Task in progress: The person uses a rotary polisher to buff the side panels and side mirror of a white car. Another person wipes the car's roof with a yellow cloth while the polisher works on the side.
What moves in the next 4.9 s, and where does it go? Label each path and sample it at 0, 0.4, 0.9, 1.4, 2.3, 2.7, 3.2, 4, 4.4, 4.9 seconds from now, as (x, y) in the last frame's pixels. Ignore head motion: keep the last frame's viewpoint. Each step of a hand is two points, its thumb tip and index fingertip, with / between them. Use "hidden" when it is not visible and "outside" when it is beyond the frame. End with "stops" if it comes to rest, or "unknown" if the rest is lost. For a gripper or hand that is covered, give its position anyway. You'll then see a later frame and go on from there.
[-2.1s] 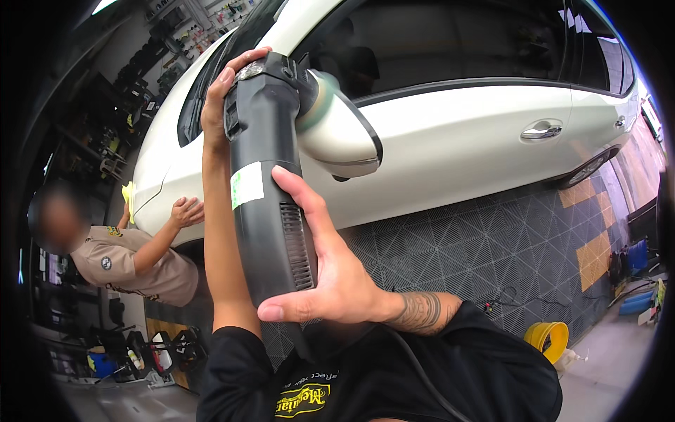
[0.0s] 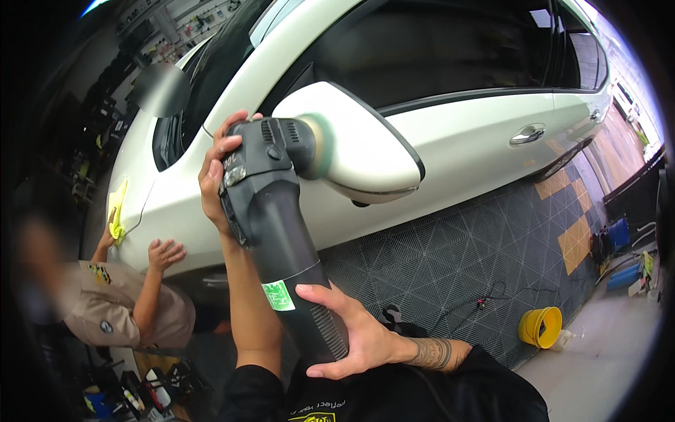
black rotary polisher with green pad: (280, 227) (358, 250) (423, 264) (435, 260) (326, 248) (293, 227) (270, 205) (269, 219) (292, 236) (344, 264)
left hand: (214, 162)/(239, 130) (279, 168)/(314, 133) (362, 194)/(384, 150) (406, 250)/(416, 204) (282, 239)/(279, 207) (248, 204)/(255, 182) (233, 170)/(250, 144) (240, 193)/(251, 168) (249, 211)/(252, 185) (286, 254)/(280, 223)
right hand: (312, 371)/(296, 285) (401, 391)/(390, 304) (487, 363)/(462, 261) (492, 336)/(468, 277) (400, 347)/(374, 309) (349, 324)/(321, 278) (307, 297)/(280, 243) (318, 308)/(287, 261) (351, 312)/(316, 268) (418, 319)/(385, 285)

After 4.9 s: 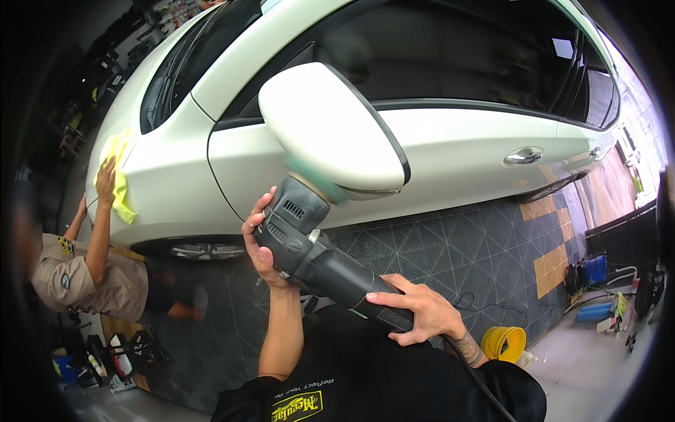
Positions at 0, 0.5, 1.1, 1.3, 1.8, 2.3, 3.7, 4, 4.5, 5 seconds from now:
black rotary polisher with green pad: (325, 269) (400, 282) (360, 286) (314, 286) (190, 221) (201, 241) outside outside (106, 396) (90, 367)
left hand: (264, 252)/(261, 214) (324, 281)/(302, 240) (370, 312)/(304, 238) (345, 312)/(264, 202) (210, 143)/(226, 94) (204, 173)/(218, 123) outside outside (120, 405)/(118, 388) (100, 373)/(102, 360)
right hand: (393, 332)/(366, 296) (459, 304)/(434, 265) (437, 329)/(421, 271) (406, 344)/(401, 269) (229, 327)/(282, 233) (236, 353)/(288, 250) (224, 323)/(228, 321) (162, 407)/(176, 405) (121, 387)/(130, 393) (101, 361)/(107, 363)

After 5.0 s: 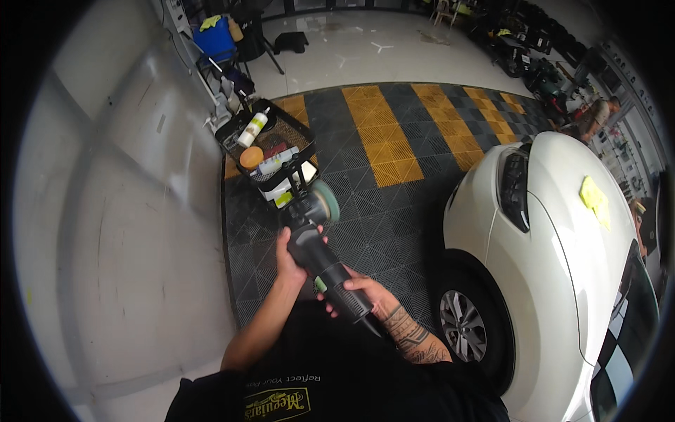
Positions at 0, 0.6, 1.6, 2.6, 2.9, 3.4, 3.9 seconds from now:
black rotary polisher with green pad: (316, 253) (266, 148) (274, 156) (266, 153) stops
left hand: (281, 226)/(310, 223) (279, 159)/(282, 165) (279, 168)/(283, 169) (271, 190)/(274, 174) (275, 197)/(281, 186) (256, 200)/(264, 188) (225, 205)/(234, 188)
right hand: (344, 283)/(323, 261) (255, 173)/(283, 164) (255, 337)/(253, 339) (292, 341)/(295, 339) (323, 361)/(329, 357) (279, 373)/(279, 372) (359, 319)/(372, 311)

